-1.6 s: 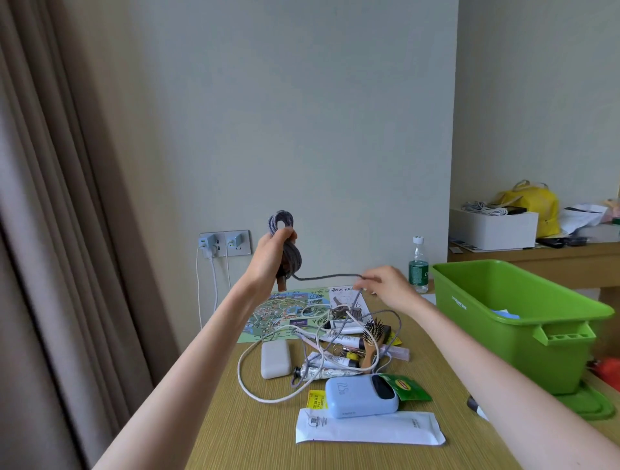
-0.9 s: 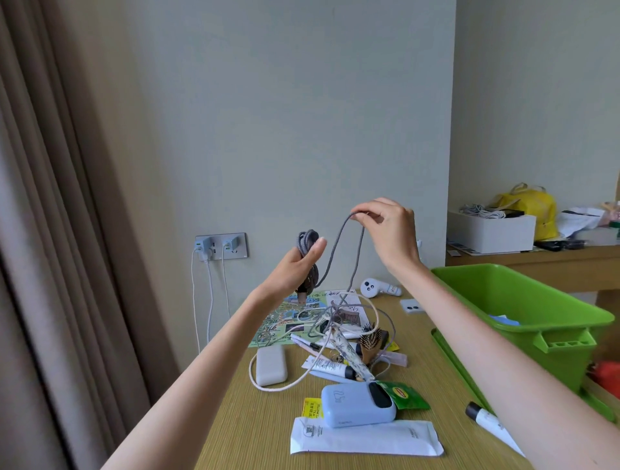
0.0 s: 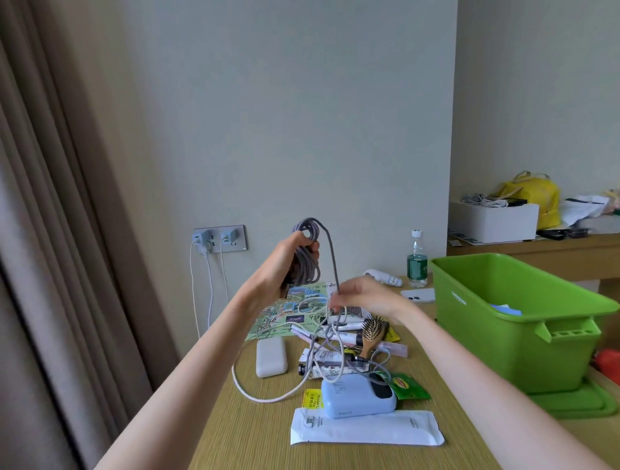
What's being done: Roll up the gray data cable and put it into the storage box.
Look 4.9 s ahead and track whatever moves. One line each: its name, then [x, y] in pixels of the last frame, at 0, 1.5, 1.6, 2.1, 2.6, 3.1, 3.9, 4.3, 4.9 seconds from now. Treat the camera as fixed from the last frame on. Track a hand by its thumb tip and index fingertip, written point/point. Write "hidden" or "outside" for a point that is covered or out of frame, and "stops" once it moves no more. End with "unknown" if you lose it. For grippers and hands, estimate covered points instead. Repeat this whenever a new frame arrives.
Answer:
gray braided cable: [305, 256] [312, 318] [309, 303] [287, 223] [314, 262] [328, 240] [316, 236] [297, 241] [328, 272]
white cable: [312, 360] [367, 297] [368, 285] [376, 246] [397, 278] [393, 361] stops
left hand: [312, 242]/[317, 252] [319, 308]/[320, 326] [316, 294]/[320, 311] [291, 215]/[298, 225] [318, 251]/[327, 264] [328, 223]/[350, 221] [314, 219]/[336, 216] [290, 226]/[310, 231] [341, 245]/[347, 264]
right hand: [329, 301]/[331, 308] [377, 241]/[374, 236] [383, 230]/[379, 225] [423, 197]/[405, 190] [403, 234]/[397, 248] [370, 247]/[370, 269] [353, 280]/[364, 301] [380, 299]/[381, 307] [368, 233]/[361, 239]

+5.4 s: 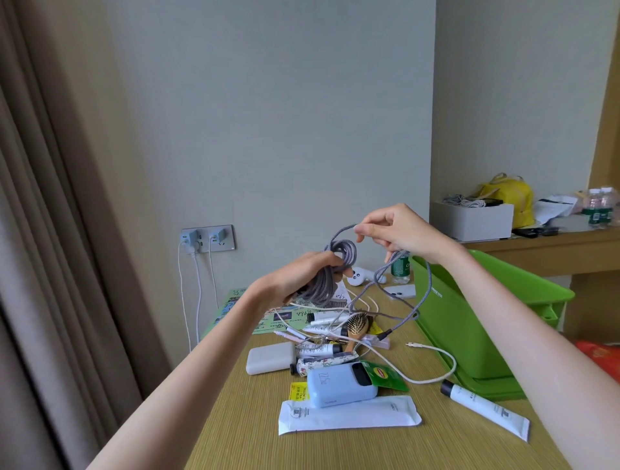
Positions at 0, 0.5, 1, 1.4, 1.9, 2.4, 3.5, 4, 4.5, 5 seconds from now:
gray braided cable: [327, 274] [309, 230] [326, 241] [305, 243] [267, 282] [350, 443] [368, 362] [288, 304] [274, 314] [354, 371]
left hand: [342, 257]/[351, 276] [312, 208]/[341, 215] [342, 209]/[370, 224] [318, 198]/[333, 223] [275, 225]/[296, 253] [405, 384]/[399, 411] [390, 336]/[459, 346] [291, 269]/[301, 262] [284, 273]/[294, 295] [404, 377]/[393, 376]
right hand: [355, 227]/[358, 239] [350, 251]/[344, 264] [346, 279]/[364, 302] [355, 336]/[364, 354] [440, 466]/outside [483, 404]/[459, 422] [408, 309]/[415, 396] [367, 426]/[373, 433] [371, 355]/[395, 378] [350, 319]/[381, 332]

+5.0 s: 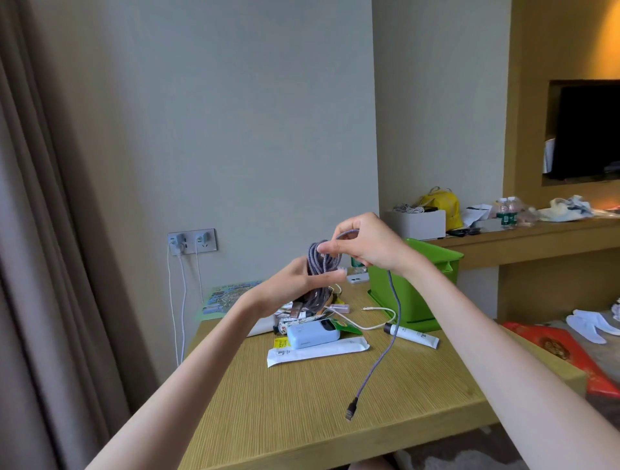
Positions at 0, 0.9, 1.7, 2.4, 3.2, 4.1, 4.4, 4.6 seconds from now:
gray braided cable: [320, 274] [309, 292] [285, 266] [287, 259] [251, 258] [313, 293] [313, 294] [319, 291]
left hand: [345, 269]/[341, 277] [322, 293]/[318, 300] [293, 257]/[303, 265] [299, 247]/[310, 267] [259, 250]/[255, 260] [329, 293]/[327, 301] [328, 293]/[335, 299] [332, 287]/[340, 298]
right hand: [317, 245]/[334, 253] [320, 275]/[317, 279] [322, 249]/[317, 261] [295, 247]/[298, 278] [313, 287]/[316, 286] [311, 263]/[317, 257] [319, 262]/[317, 267] [311, 271]/[311, 275]

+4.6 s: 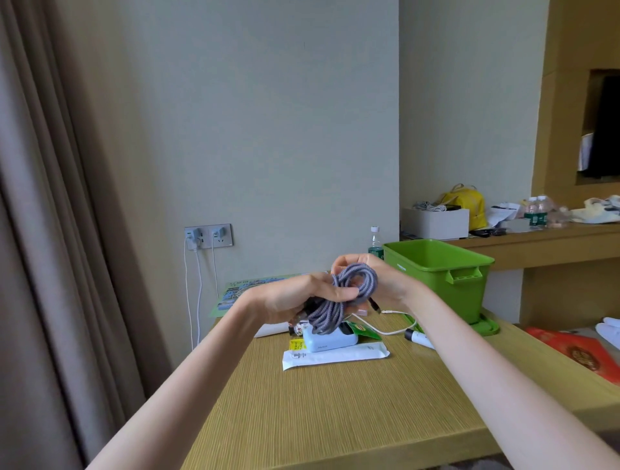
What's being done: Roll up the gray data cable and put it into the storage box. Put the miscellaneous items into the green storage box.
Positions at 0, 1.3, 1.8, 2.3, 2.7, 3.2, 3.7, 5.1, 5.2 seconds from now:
gray braided cable: [341, 298] [316, 267] [326, 270] [325, 263] [325, 260] [343, 274] [386, 261] hidden hidden
left hand: [356, 295]/[365, 307] [323, 261]/[303, 263] [331, 264]/[314, 268] [344, 277]/[312, 264] [343, 270]/[319, 249] [349, 264]/[351, 264] [396, 251]/[397, 255] [374, 312]/[374, 315] [371, 333]/[369, 333]
right hand: [332, 275]/[333, 279] [335, 264]/[331, 264] [340, 270]/[344, 266] [329, 264]/[341, 261] [337, 261]/[335, 254] [366, 271]/[360, 256] [398, 265]/[392, 255] [414, 321]/[414, 318] [418, 333]/[419, 325]

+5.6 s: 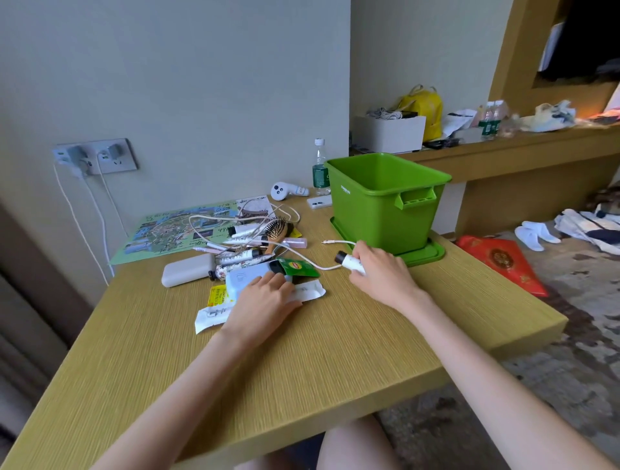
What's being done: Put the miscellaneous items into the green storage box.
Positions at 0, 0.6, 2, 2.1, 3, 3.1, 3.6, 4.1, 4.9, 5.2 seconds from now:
light blue power bank: [248, 279] [248, 279] [248, 279] [248, 279] [255, 284] [261, 288] [287, 289] [306, 236] [389, 116] [408, 105]
long white packet: [260, 304] [244, 277] [348, 168] stops
white tube with black cap: [356, 265] [303, 264] hidden hidden hidden hidden hidden hidden hidden [379, 190]
green sachet: [299, 268] [294, 271] [373, 191] [378, 186] stops
yellow sachet: [217, 295] [217, 295] [217, 295] [217, 295] [224, 302] [220, 302] [229, 274] [240, 280] [307, 172] [336, 134]
purple patterned tube: hidden hidden hidden hidden [229, 272] [229, 272] [229, 272] [255, 275] [310, 138] [340, 101]
left hand: [301, 299]/[292, 287] [254, 244]/[243, 251] [317, 163]/[321, 172] [292, 181]/[298, 188] [232, 306]/[231, 290] [233, 304]/[233, 291] [226, 275]/[213, 278] [248, 281]/[232, 261] [314, 164]/[311, 171] [338, 129]/[336, 134]
right hand: [355, 269]/[357, 258] [294, 285]/[298, 258] [355, 163]/[350, 152] [332, 174]/[325, 167] [262, 300]/[263, 265] [268, 304]/[269, 269] [294, 309]/[300, 270] [313, 231]/[309, 235] [376, 134]/[388, 119] [401, 120]/[413, 111]

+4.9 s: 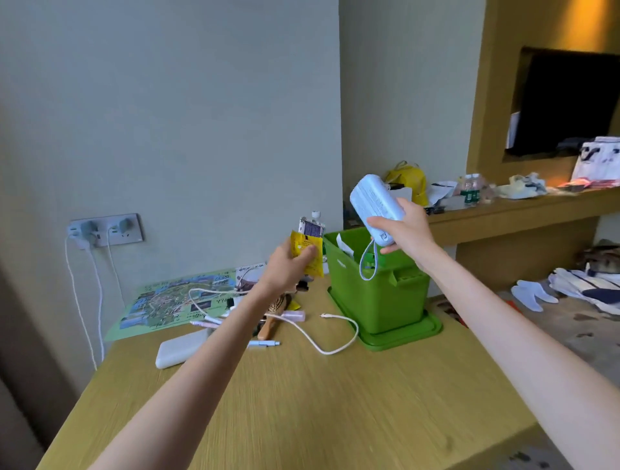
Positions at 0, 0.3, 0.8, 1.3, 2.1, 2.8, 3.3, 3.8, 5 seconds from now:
light blue power bank: [378, 208] [394, 195] [388, 265] [390, 263] hidden hidden hidden hidden hidden
yellow sachet: [307, 254] [333, 214] [348, 225] [366, 256] hidden hidden hidden hidden hidden
purple patterned tube: [310, 233] [335, 193] [355, 209] hidden hidden hidden hidden hidden hidden
wooden hairbrush: [274, 313] [274, 313] [274, 313] [274, 313] [274, 313] [272, 307] [272, 306] [234, 290] [184, 342]
pink lip gloss tube: [294, 316] [294, 316] [294, 316] [294, 316] [294, 316] [289, 314] [303, 285] [293, 314] [242, 321]
left hand: [313, 246]/[310, 251] [334, 210]/[332, 213] [347, 222]/[344, 233] [372, 244]/[356, 239] [266, 327]/[264, 323] [266, 316]/[254, 319] [272, 317]/[259, 325] [223, 294]/[239, 302] [203, 353]/[178, 341]
right hand: [368, 221]/[377, 208] [389, 204]/[399, 197] [393, 271]/[380, 257] [391, 245]/[388, 238] [291, 320]/[288, 309] [287, 316]/[287, 307] [299, 290]/[301, 282] [277, 303]/[274, 303] [248, 325]/[246, 316]

